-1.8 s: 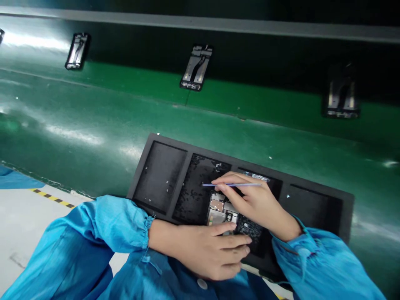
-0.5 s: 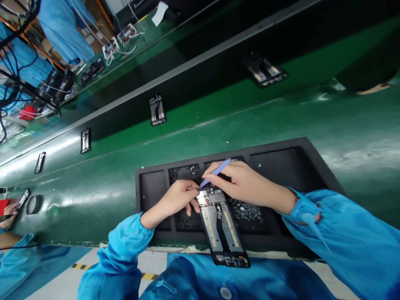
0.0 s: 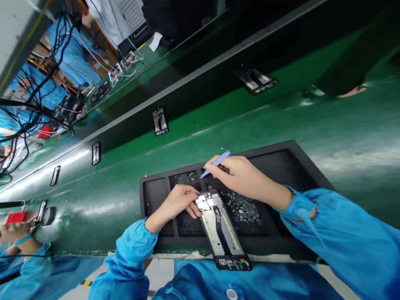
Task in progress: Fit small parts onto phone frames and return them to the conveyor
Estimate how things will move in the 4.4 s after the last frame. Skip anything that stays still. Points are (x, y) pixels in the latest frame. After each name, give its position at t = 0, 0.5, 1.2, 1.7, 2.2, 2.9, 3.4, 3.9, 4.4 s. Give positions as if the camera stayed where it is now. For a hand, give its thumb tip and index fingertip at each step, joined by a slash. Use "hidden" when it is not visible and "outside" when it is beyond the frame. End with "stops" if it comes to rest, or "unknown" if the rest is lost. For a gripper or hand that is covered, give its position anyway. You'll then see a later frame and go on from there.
purple tweezers: (215, 164) (218, 160) (241, 142) (249, 135) (246, 133) (242, 181) (259, 177) (266, 182) (253, 214)
black and silver phone frame: (222, 230) (222, 230) (215, 214) (142, 133) (156, 126) stops
black and silver phone frame: (160, 122) (160, 122) (160, 122) (160, 122) (178, 151) (221, 221) (220, 227) (223, 233) (224, 224)
left hand: (204, 192)/(204, 199) (204, 192)/(204, 198) (225, 234)/(200, 196) (149, 119)/(143, 118) unknown
right hand: (206, 165)/(206, 171) (209, 162)/(209, 168) (229, 142)/(224, 151) (238, 132)/(230, 140) (237, 128)/(232, 138) (228, 180)/(228, 182) (248, 169)/(246, 171) (249, 182)/(246, 182) (242, 205)/(231, 196)

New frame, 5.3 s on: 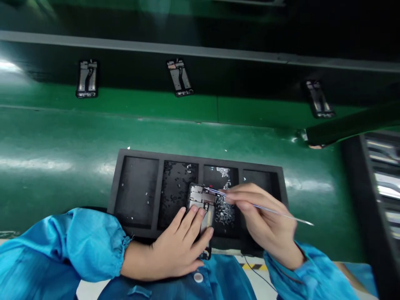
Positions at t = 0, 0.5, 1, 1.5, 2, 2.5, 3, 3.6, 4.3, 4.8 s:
purple tweezers: (259, 207) (228, 189) (224, 187) (222, 189) (204, 173) (203, 191) (205, 196) (238, 176) (228, 180) (227, 178)
black and silver phone frame: (201, 219) (204, 219) (205, 219) (205, 219) (205, 220) (205, 224) (206, 225) (201, 214) (201, 220) (199, 219)
left hand: (204, 265)/(210, 228) (206, 260)/(212, 228) (205, 255)/(211, 228) (204, 255)/(211, 228) (207, 258)/(211, 228) (208, 259)/(212, 228) (206, 258)/(212, 229) (200, 237)/(202, 229) (190, 182)/(195, 182) (196, 182)/(193, 182)
right hand: (233, 199)/(222, 197) (213, 190)/(205, 191) (210, 188)/(203, 191) (208, 191)/(201, 189) (193, 174)/(189, 175) (193, 192)/(186, 192) (194, 198)/(188, 198) (221, 176)/(216, 178) (216, 181)/(210, 185) (217, 180)/(211, 185)

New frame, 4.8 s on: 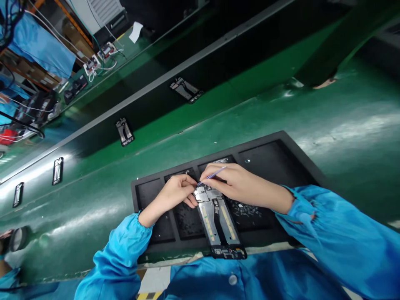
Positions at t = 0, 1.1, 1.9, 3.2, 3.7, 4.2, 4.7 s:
purple tweezers: (212, 175) (225, 154) (233, 148) (337, 124) (329, 122) (255, 152) (225, 169)
black and silver phone frame: (219, 222) (222, 222) (224, 225) (170, 93) (174, 103) stops
black and silver phone frame: (124, 131) (124, 131) (124, 131) (124, 131) (142, 124) (206, 218) (218, 227)
left hand: (201, 187)/(199, 188) (202, 185)/(197, 187) (196, 183)/(194, 186) (164, 100)/(153, 99) (146, 119)/(135, 120) (220, 249)/(180, 230) (204, 205)/(197, 196)
right hand: (202, 180)/(202, 186) (214, 155)/(212, 161) (226, 148)/(220, 158) (340, 115)/(293, 124) (326, 109)/(295, 120) (243, 154)/(241, 154) (214, 173)/(215, 174)

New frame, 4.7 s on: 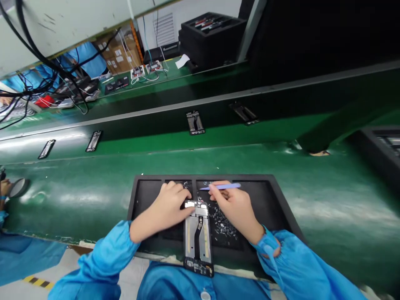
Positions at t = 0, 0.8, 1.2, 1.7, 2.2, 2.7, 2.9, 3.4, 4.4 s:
purple tweezers: (220, 187) (217, 193) (218, 194) (205, 192) (207, 195) (207, 199) (215, 194) (220, 195) (224, 193)
left hand: (193, 211)/(189, 201) (187, 191)/(183, 193) (185, 191)/(185, 194) (213, 255)/(210, 227) stops
right hand: (210, 187)/(210, 189) (209, 193)/(205, 194) (211, 194)/(206, 195) (197, 193)/(193, 198) (197, 196)/(191, 200) (194, 201)/(190, 201) (199, 197)/(197, 194) (206, 196)/(215, 197) (208, 193)/(219, 194)

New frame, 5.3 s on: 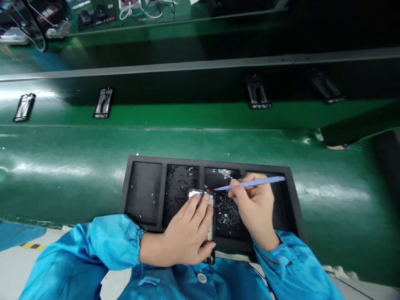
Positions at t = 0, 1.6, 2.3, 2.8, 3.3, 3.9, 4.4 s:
purple tweezers: (249, 183) (266, 185) (211, 238) (269, 117) (244, 101) (206, 165) (205, 166)
black and silver phone frame: (201, 225) (202, 223) (201, 215) (244, 119) (230, 106) (281, 107) (281, 107)
left hand: (215, 246)/(212, 208) (214, 245)/(212, 216) outside/(179, 288) (213, 261)/(222, 247) (217, 256)/(224, 243) (217, 254)/(227, 243) (215, 254)/(227, 245)
right hand: (229, 180)/(243, 183) (245, 178)/(243, 171) (182, 234)/(194, 246) (233, 135)/(252, 131) (227, 96)/(228, 107) (193, 170)/(196, 170) (193, 170)/(197, 172)

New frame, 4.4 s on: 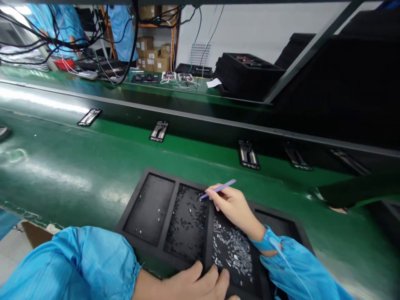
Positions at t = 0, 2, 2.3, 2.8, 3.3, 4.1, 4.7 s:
purple tweezers: (217, 189) (263, 238) (296, 215) (296, 207) (239, 200) (238, 206) (222, 184)
black and silver phone frame: (159, 131) (159, 131) (182, 130) (219, 231) (221, 249) (220, 237) (219, 232)
right hand: (207, 190)/(207, 196) (252, 233)/(238, 226) (279, 208)/(267, 218) (286, 202)/(267, 214) (231, 200)/(224, 208) (223, 204)/(216, 208) (210, 187)/(206, 191)

